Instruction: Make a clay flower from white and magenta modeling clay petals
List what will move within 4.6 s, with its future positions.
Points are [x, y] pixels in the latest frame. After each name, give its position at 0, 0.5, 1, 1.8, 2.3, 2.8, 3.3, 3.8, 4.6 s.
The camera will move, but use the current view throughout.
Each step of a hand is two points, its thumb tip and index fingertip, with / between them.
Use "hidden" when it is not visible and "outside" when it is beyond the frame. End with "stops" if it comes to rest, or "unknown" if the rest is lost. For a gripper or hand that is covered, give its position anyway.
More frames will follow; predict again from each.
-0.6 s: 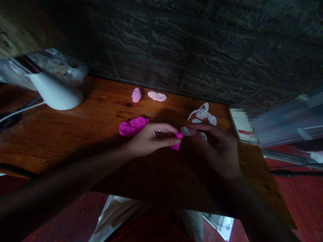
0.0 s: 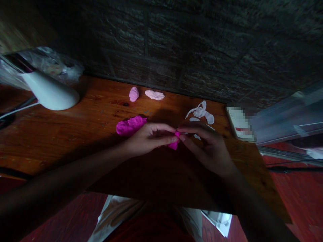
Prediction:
small sculpted magenta clay flower center: [175, 141] [174, 141] [174, 138] [175, 133] [172, 138] stops
left hand: [178, 141]/[181, 136] [177, 140]/[181, 136] [176, 138]/[179, 133] [178, 135]/[177, 128] [175, 135]/[179, 129] [174, 135]/[178, 136] [175, 137]/[177, 139] [175, 137]/[178, 140] [177, 134]/[179, 130]
right hand: [183, 138]/[176, 132] [182, 139]/[173, 134] [187, 135]/[181, 128] [180, 129]/[179, 127] [183, 137]/[181, 130] [177, 140]/[175, 133] [175, 140]/[174, 135] [176, 141]/[174, 135] [182, 136]/[181, 128]

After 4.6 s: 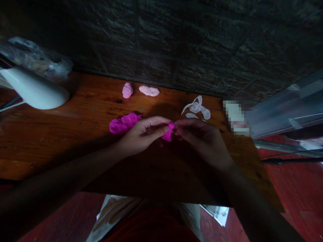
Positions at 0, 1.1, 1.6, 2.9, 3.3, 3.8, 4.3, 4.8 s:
small sculpted magenta clay flower center: [169, 132] [174, 130] [174, 128] [170, 132] stops
left hand: [172, 130]/[174, 126] [171, 135]/[173, 125] [172, 132]/[173, 127] [171, 128]/[171, 131] stops

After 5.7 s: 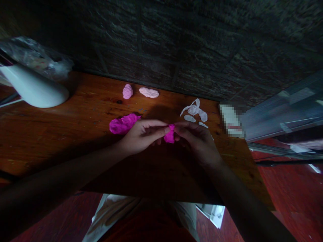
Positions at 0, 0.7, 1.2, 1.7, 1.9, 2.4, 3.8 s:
small sculpted magenta clay flower center: [170, 134] [170, 134] [168, 135] [170, 134] [170, 133] [172, 131] [173, 128]
left hand: [170, 131]/[172, 133] [170, 131]/[171, 134] [171, 131]/[170, 134] [170, 130]/[170, 135] [170, 130]/[170, 136] [170, 131]/[174, 129] [169, 130]/[173, 125]

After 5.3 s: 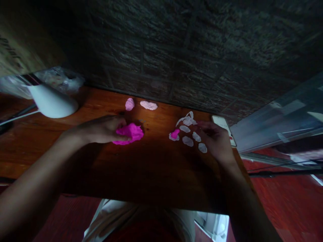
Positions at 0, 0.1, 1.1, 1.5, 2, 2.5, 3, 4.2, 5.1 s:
large magenta clay lump: hidden hidden [151, 147] [139, 141] [142, 139] [125, 115] [132, 121] [133, 118] [133, 118]
flat magenta clay petal piece: hidden hidden hidden hidden hidden [145, 151] [146, 144] [154, 136] [146, 135]
right hand: [193, 128]/[194, 124] [195, 126]/[195, 123] [151, 152]/[152, 145] [144, 140]/[143, 137] [144, 143]/[145, 134] [142, 155]/[135, 148] [146, 143]/[145, 137] [152, 133]/[148, 134] [153, 135]/[147, 134]

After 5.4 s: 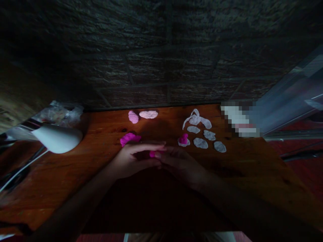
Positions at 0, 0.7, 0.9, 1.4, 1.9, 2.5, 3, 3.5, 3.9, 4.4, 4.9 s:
small sculpted magenta clay flower center: [184, 139] [184, 139] [184, 139] [184, 139] [185, 138] [185, 135] [200, 121] [196, 124] stops
flat magenta clay petal piece: [153, 155] [159, 149] [156, 151] [151, 143] [174, 159] [179, 157] [179, 153] [181, 154] [178, 151] [165, 142] [169, 144]
left hand: [159, 163]/[166, 147] [159, 151]/[166, 139] [157, 150]/[163, 146] [159, 148]/[161, 143] [177, 161]/[178, 160] [182, 158]/[182, 156] [183, 154]/[184, 151] [185, 154]/[188, 145] [184, 152]/[183, 151] [172, 144]/[171, 139] [167, 145]/[175, 132]
right hand: [155, 155]/[151, 154] [159, 146]/[151, 149] [160, 148]/[152, 151] [163, 164]/[157, 164] [184, 143]/[180, 132] [184, 138]/[183, 137] [195, 126]/[195, 124] [193, 127]/[193, 124] [194, 129]/[195, 122] [171, 139]/[165, 143] [169, 141]/[160, 145]

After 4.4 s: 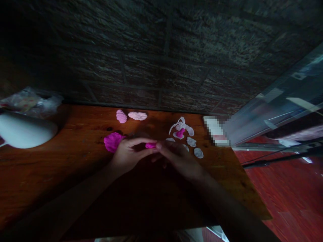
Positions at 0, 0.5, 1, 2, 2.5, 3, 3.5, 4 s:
flat magenta clay petal piece: [151, 145] [155, 148] [158, 147] [153, 153] [152, 153] [156, 150] stops
left hand: [157, 148]/[157, 143] [153, 149]/[162, 137] [153, 150]/[162, 143] [155, 159]/[164, 143] [150, 153]/[163, 145] [151, 151]/[158, 140] [151, 150]/[158, 142] [149, 151]/[153, 148]
right hand: [157, 143]/[151, 147] [155, 145]/[146, 148] [154, 146]/[144, 154] [156, 152]/[148, 158] [161, 146]/[147, 157] [155, 149]/[149, 147] [158, 144]/[154, 139] [156, 144]/[151, 144]

